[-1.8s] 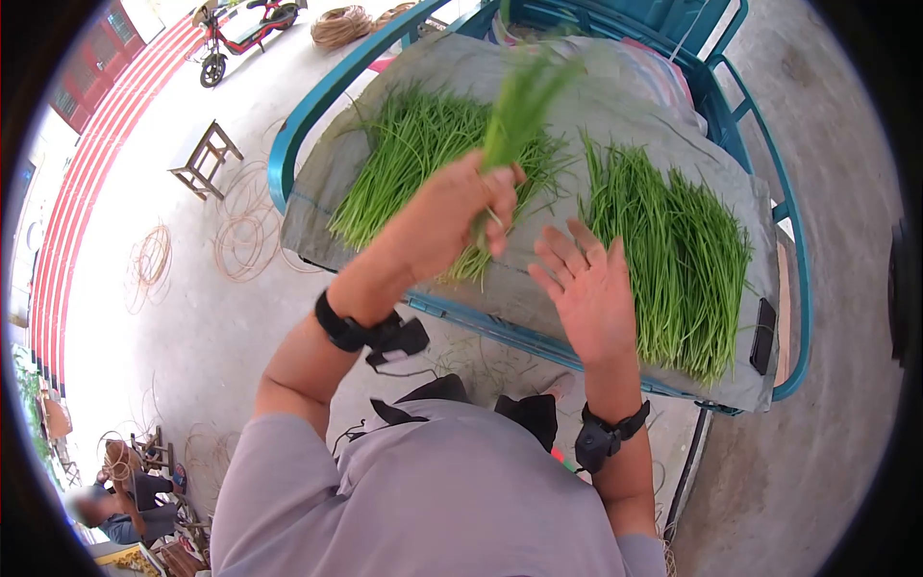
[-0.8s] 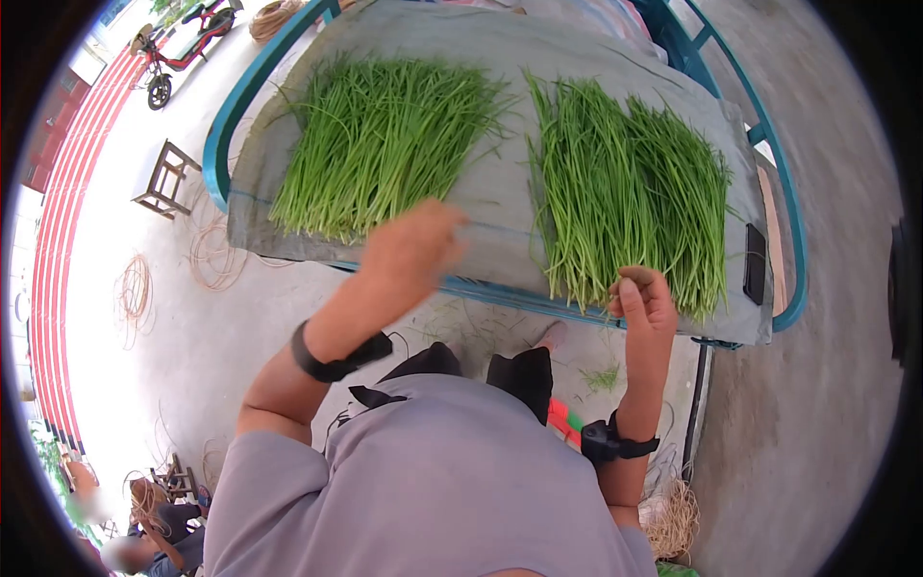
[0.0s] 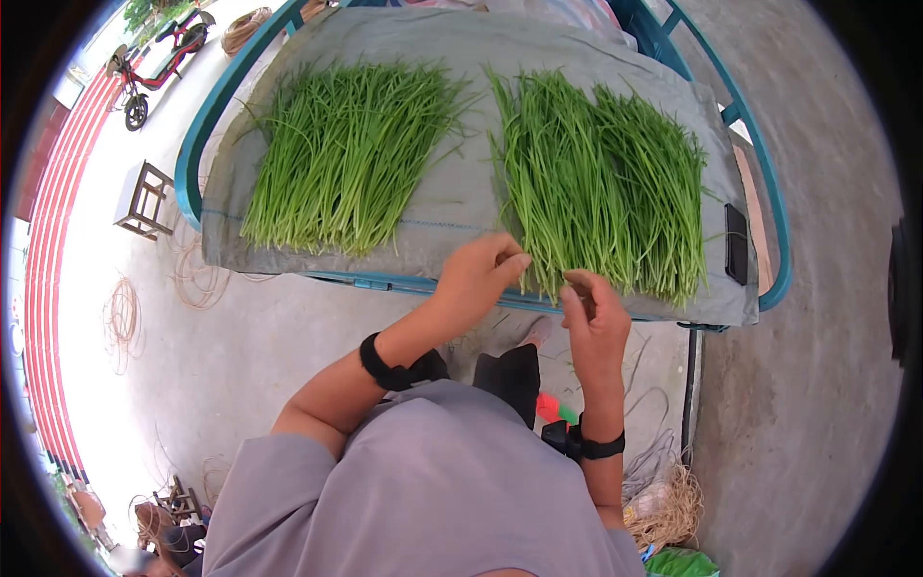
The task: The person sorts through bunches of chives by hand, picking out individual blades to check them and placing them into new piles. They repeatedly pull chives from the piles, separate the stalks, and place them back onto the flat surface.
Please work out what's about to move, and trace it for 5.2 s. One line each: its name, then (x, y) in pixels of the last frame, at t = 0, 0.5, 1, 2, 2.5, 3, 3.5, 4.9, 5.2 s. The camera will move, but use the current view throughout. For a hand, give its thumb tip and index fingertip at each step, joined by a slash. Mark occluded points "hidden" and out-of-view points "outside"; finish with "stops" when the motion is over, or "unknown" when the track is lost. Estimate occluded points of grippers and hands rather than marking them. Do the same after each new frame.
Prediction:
bunch of green chives: hidden (506, 260) (344, 234) (440, 281) (452, 232) (401, 227) (448, 296) (415, 277) (426, 307)
left hand: (524, 261)/(513, 269) (477, 252)/(490, 244) (216, 181)/(245, 157) (526, 284)/(544, 261) (462, 244)/(472, 225) (405, 242)/(420, 216) (524, 305)/(547, 284) (429, 277)/(438, 269) (479, 299)/(490, 273)
right hand: (566, 296)/(570, 275) (505, 265)/(499, 241) (489, 294)/(493, 287) (554, 288)/(561, 271) (574, 282)/(586, 270) (575, 281)/(583, 272) (553, 309)/(567, 280) (580, 288)/(586, 281) (596, 299)/(599, 290)

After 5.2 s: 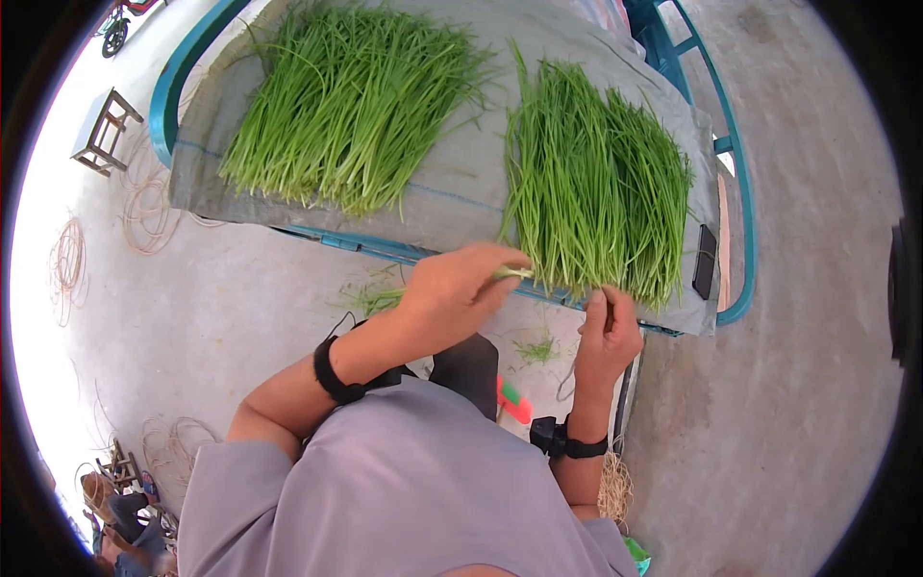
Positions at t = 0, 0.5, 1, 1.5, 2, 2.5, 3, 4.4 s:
bunch of green chives: (447, 286) (505, 293) (444, 278) (486, 243) (537, 293) (533, 272) (437, 282) (468, 290)
left hand: (506, 284)/(522, 260) (579, 322)/(598, 307) (331, 160)/(363, 163) (502, 253)/(485, 247) (548, 296)/(543, 290) (588, 269)/(586, 263) (289, 148)/(325, 151) (506, 212)/(504, 232)
right hand: (602, 297)/(603, 289) (575, 325)/(617, 270) (581, 326)/(573, 333) (620, 315)/(611, 318) (584, 287)/(595, 246) (557, 280)/(538, 291) (590, 316)/(580, 328) (543, 238)/(540, 197)

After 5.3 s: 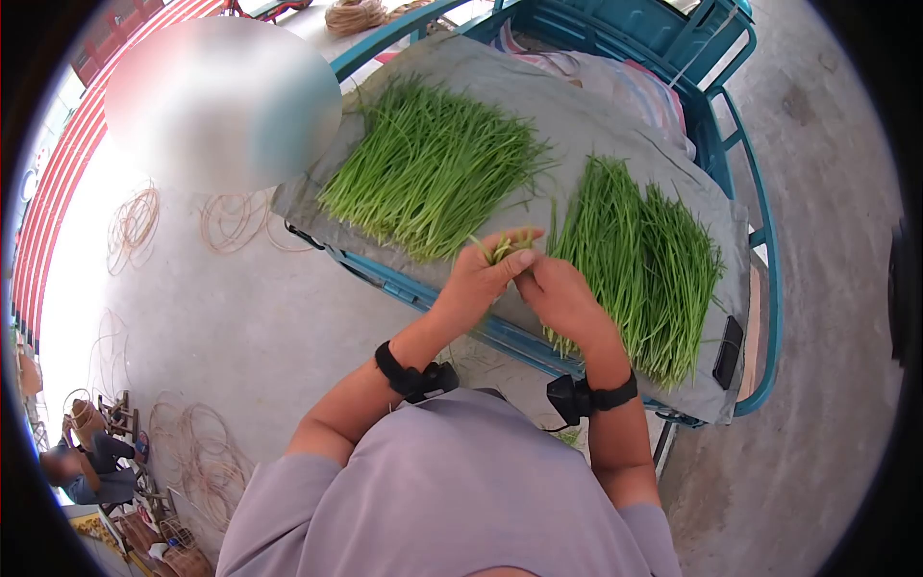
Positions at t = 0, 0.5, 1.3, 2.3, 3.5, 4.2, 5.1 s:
bunch of green chives: (508, 251) (509, 259) (437, 245) (385, 229) (490, 266) (505, 310) (404, 217)
left hand: (530, 251)/(537, 237) (504, 240)/(523, 233) (347, 163)/(363, 169) (303, 166)/(297, 181) (523, 287)/(518, 296) (542, 326)/(567, 316) (341, 143)/(358, 137)
right hand: (519, 274)/(518, 264) (506, 276)/(505, 264) (518, 306)/(531, 311) (590, 337)/(583, 353) (541, 335)/(558, 330) (574, 329)/(575, 325) (570, 289)/(568, 281)

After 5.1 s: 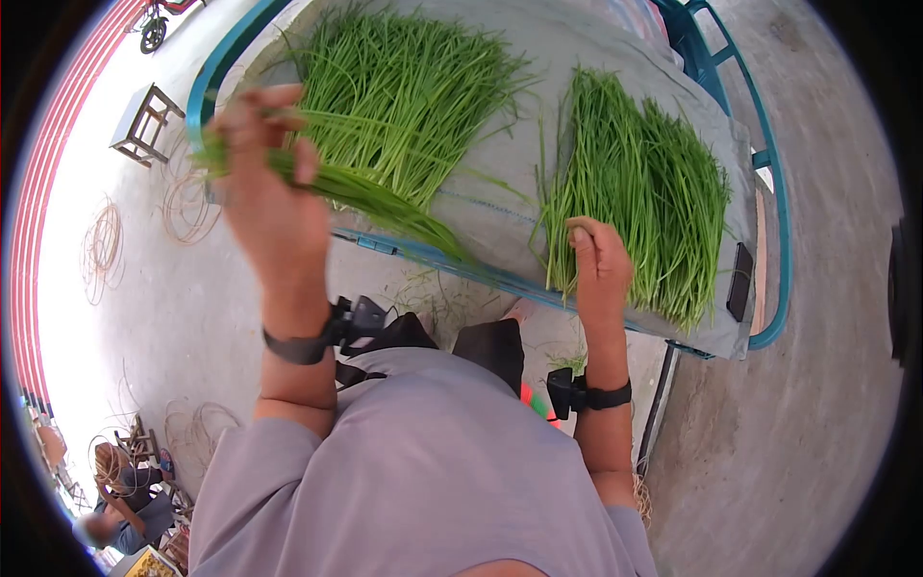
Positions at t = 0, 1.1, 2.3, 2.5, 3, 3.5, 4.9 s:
bunch of green chives: (346, 185) (496, 257) (463, 214) (371, 193) (241, 213) (405, 230) (513, 268)
left hand: (233, 108)/(259, 92) (532, 250)/(536, 236) (500, 194)/(509, 193) (298, 130)/(356, 128) (90, 212)/(107, 195) (460, 216)/(466, 235) (575, 276)/(575, 263)
right hand: (579, 234)/(575, 224) (562, 289)/(574, 274) (553, 226)/(550, 208) (563, 225)/(561, 213) (653, 280)/(656, 278) (559, 288)/(575, 288) (630, 263)/(610, 264)

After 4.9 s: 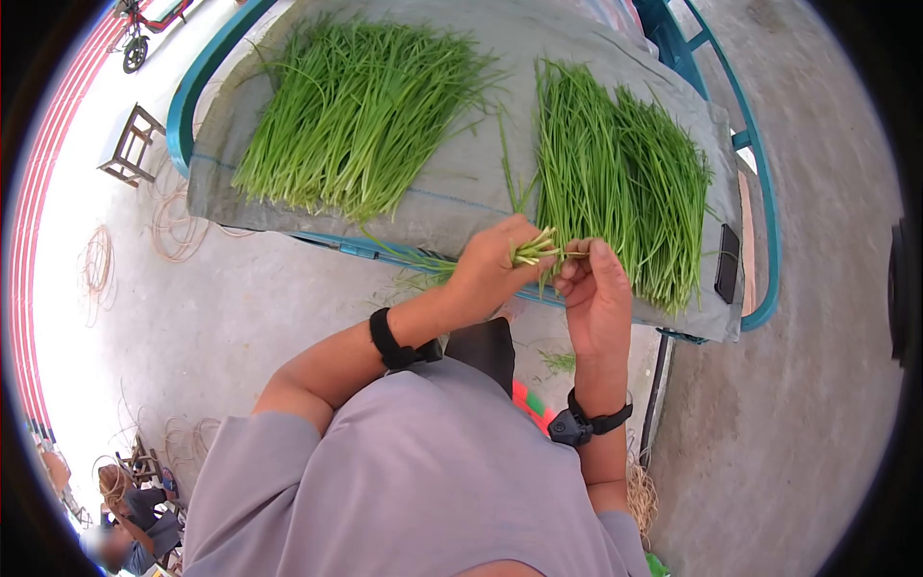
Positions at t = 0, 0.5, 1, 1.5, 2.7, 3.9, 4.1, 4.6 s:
bunch of green chives: (483, 260) (478, 252) (471, 238) (480, 247) (469, 288) (321, 230) (356, 258) (473, 259)
left hand: (548, 264)/(547, 250) (532, 255)/(530, 242) (497, 243)/(495, 234) (498, 254)/(496, 247) (518, 309)/(544, 293) (245, 125)/(273, 115) (374, 161)/(394, 167) (510, 265)/(522, 242)
right hand: (602, 245)/(582, 248) (583, 246)/(571, 240) (658, 332)/(652, 325) (611, 381)/(614, 380) (547, 320)/(529, 333) (585, 299)/(594, 289) (531, 283)/(550, 270) (537, 275)/(547, 275)

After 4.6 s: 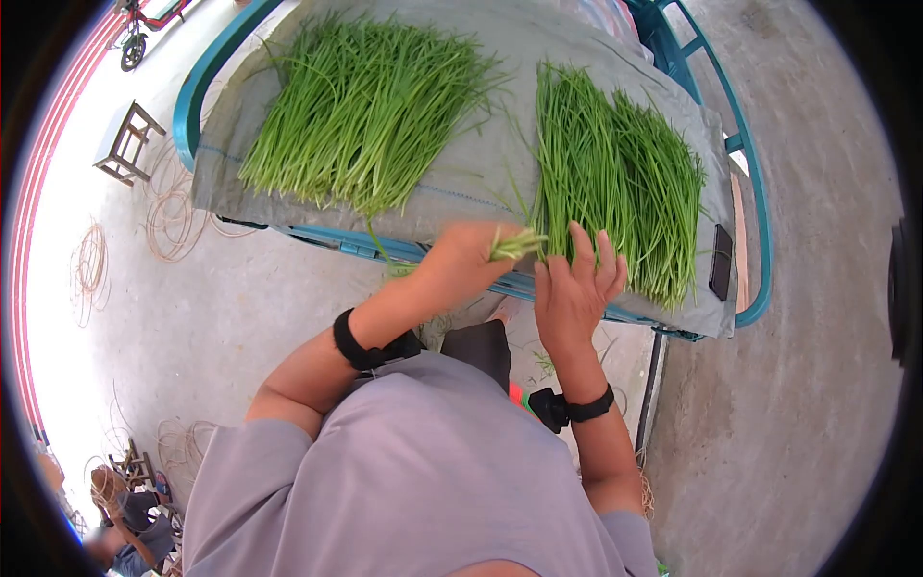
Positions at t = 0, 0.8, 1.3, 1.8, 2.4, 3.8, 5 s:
bunch of green chives: (483, 252) (467, 270) (468, 283) (471, 284) (422, 200) (413, 200) (465, 200)
left hand: (519, 258)/(530, 236) (515, 288)/(542, 259) (510, 301)/(534, 281) (510, 303)/(535, 285) (380, 112)/(411, 128) (323, 110)/(333, 108) (404, 70)/(422, 74)
right hand: (543, 269)/(553, 269) (558, 270)/(564, 240) (535, 230)/(542, 206) (591, 228)/(593, 215) (530, 269)/(525, 279) (510, 276)/(518, 264) (489, 202)/(435, 206)

